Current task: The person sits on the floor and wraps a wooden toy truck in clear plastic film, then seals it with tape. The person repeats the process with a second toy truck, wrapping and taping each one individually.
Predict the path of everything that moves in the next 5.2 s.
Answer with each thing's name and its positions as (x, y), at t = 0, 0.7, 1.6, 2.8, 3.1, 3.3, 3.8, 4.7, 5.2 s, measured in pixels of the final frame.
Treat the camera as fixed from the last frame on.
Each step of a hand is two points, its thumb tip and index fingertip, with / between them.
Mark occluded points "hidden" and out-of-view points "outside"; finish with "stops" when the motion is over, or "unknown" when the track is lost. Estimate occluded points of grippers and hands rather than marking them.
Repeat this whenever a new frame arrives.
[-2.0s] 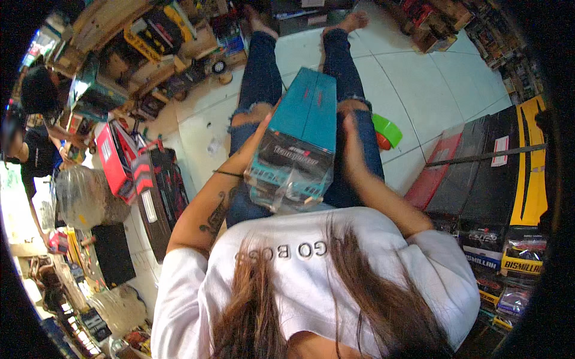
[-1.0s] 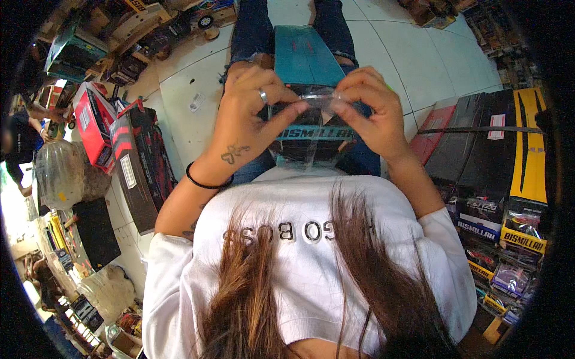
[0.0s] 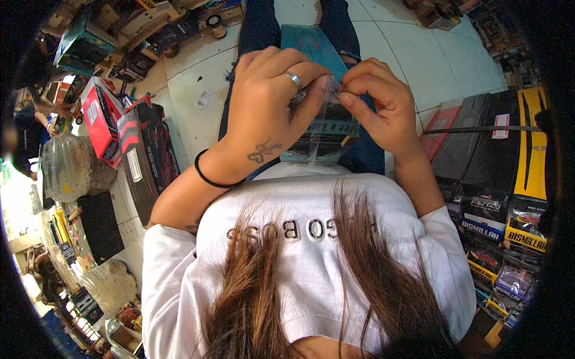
left hand: (324, 83)/(321, 79) (285, 112)/(281, 102) (317, 74)/(315, 76) (319, 83)/(322, 91) (307, 95)/(302, 82) (312, 90)/(309, 83) (310, 100)/(307, 92) (314, 95)/(313, 94) (310, 106)/(308, 97)
right hand: (339, 100)/(350, 95) (347, 117)/(350, 103) (335, 88)/(334, 71) (332, 105)/(337, 87) (333, 99)/(336, 85) (329, 98)/(335, 83) (339, 104)/(346, 95) (331, 111)/(336, 93) (357, 99)/(364, 86)

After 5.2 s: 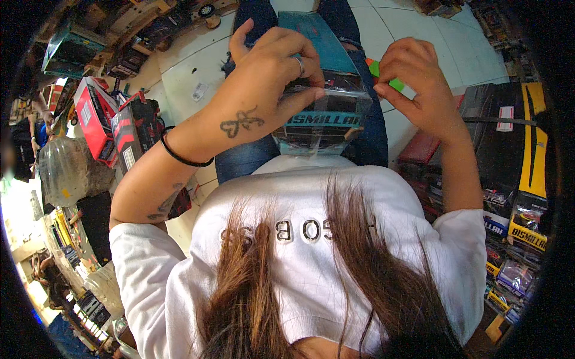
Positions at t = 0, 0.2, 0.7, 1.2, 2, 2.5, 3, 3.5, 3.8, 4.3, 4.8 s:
teal toy bus wrapped in clear plastic: (319, 85) (317, 87) (317, 85) (318, 85) (313, 86) (312, 88) (314, 91) (314, 86) (313, 86) (327, 76) (351, 48)
green and orange tape dispenser: (385, 75) (385, 75) (385, 75) (385, 75) (385, 75) (385, 75) (385, 75) (385, 75) (385, 75) (385, 75) (404, 53)
left hand: (311, 97)/(310, 87) (300, 95)/(297, 83) (310, 89)/(305, 81) (311, 93)/(306, 83) (276, 88)/(273, 77) (310, 88)/(304, 86) (308, 94)/(306, 85) (294, 96)/(287, 90) (285, 107)/(288, 71) (314, 130)/(338, 104) (363, 99)/(387, 72)
right hand: (362, 90)/(370, 75) (340, 102)/(344, 92) (338, 98)/(344, 87) (334, 104)/(336, 90) (339, 100)/(345, 93) (334, 106)/(333, 90) (326, 93)/(333, 84) (337, 98)/(345, 91) (339, 94)/(347, 91) (381, 52)/(364, 39) (379, 89)/(391, 72)

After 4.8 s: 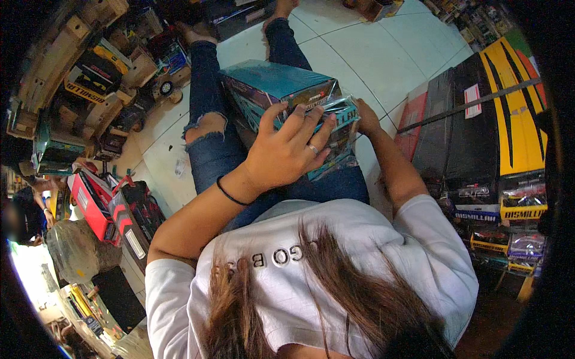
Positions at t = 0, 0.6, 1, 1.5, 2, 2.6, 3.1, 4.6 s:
teal toy bus wrapped in clear plastic: (292, 109) (279, 112) (271, 115) (278, 107) (264, 108) (263, 135) (261, 172) (304, 104)
green and orange tape dispenser: (350, 103) (354, 73) (349, 77) (401, 70) (337, 109) (333, 125) (317, 138) hidden
left hand: (319, 149)/(332, 119) (333, 139)/(340, 114) (329, 146)/(340, 119) (325, 139)/(337, 112) (295, 172)/(297, 145) (290, 115)/(287, 100) (248, 108)/(250, 107) (253, 121)/(239, 71)
right hand: (344, 119)/(351, 97) (378, 71)/(362, 36) (364, 67)/(354, 56) (435, 63)/(418, 61) (371, 115)/(338, 110) (375, 139)/(338, 122) (368, 143)/(336, 133) (351, 37)/(307, 43)

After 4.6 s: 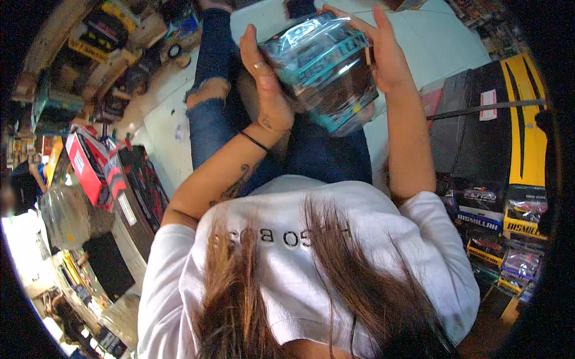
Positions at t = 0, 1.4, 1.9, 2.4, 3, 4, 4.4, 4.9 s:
teal toy bus wrapped in clear plastic: (319, 72) (311, 47) (295, 53) (311, 62) (323, 56) (252, 71) (264, 72) outside
green and orange tape dispenser: hidden (386, 37) (372, 48) (391, 135) (369, 175) (367, 96) stops
left hand: (262, 83)/(253, 34) (344, 99)/(333, 65) (343, 101)/(333, 70) (339, 102)/(334, 68) (320, 84)/(326, 51) (245, 43)/(234, 54) (215, 64)/(208, 53) outside
right hand: (374, 14)/(327, 14) (415, 54)/(407, 13) (399, 56)/(372, 19) (408, 167)/(410, 126) (378, 183)/(371, 173) (264, 75)/(265, 61) (280, 83)/(264, 90) (420, 60)/(419, 64)

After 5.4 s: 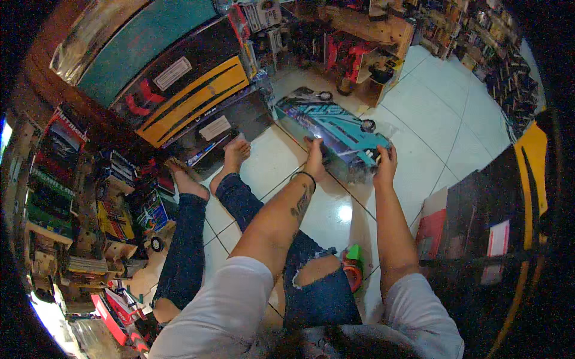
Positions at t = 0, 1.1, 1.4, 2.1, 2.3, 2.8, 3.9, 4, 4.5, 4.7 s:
teal toy bus wrapped in clear plastic: (334, 130) (328, 119) stops
teal toy bus: (16, 219) (16, 219) (33, 174) hidden outside (211, 295) (214, 322) stops
left hand: (313, 135)/(319, 136) (107, 340)/(92, 327) (104, 354)/(86, 343) unknown
right hand: (379, 145)/(386, 139) (132, 194)/(100, 166) (15, 121)/(32, 110) (20, 154)/(72, 120) (232, 242)/(243, 215) (160, 188)/(193, 186) (314, 214)/(300, 187) (314, 221)/(301, 194) outside outside

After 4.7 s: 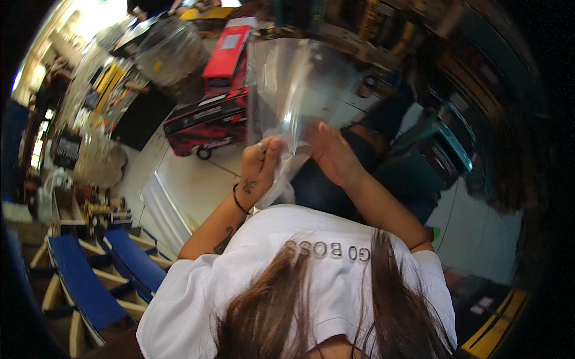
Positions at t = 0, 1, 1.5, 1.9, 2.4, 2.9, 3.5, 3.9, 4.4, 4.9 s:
clear plastic bag: (287, 103) (272, 142) (282, 148) (275, 134) (298, 141) (306, 114) (448, 146) (526, 189) (515, 170) (519, 104)
left hand: (280, 139)/(283, 150) (204, 125)/(208, 132) (230, 131)/(234, 125) (176, 117)/(179, 121) (135, 150)/(126, 150) (334, 123)/(325, 127) (451, 74)/(452, 61) (504, 164)/(507, 152) (494, 132)/(502, 123) (490, 47)/(496, 45)
right hand: (324, 125)/(299, 124) (328, 130)/(332, 150) (309, 129)/(314, 132) (363, 122)/(360, 136) (417, 111)/(415, 131) (412, 94)/(377, 115) (500, 134)/(492, 125) (514, 206)/(516, 211) (501, 204)/(503, 207) (529, 131)/(531, 139)

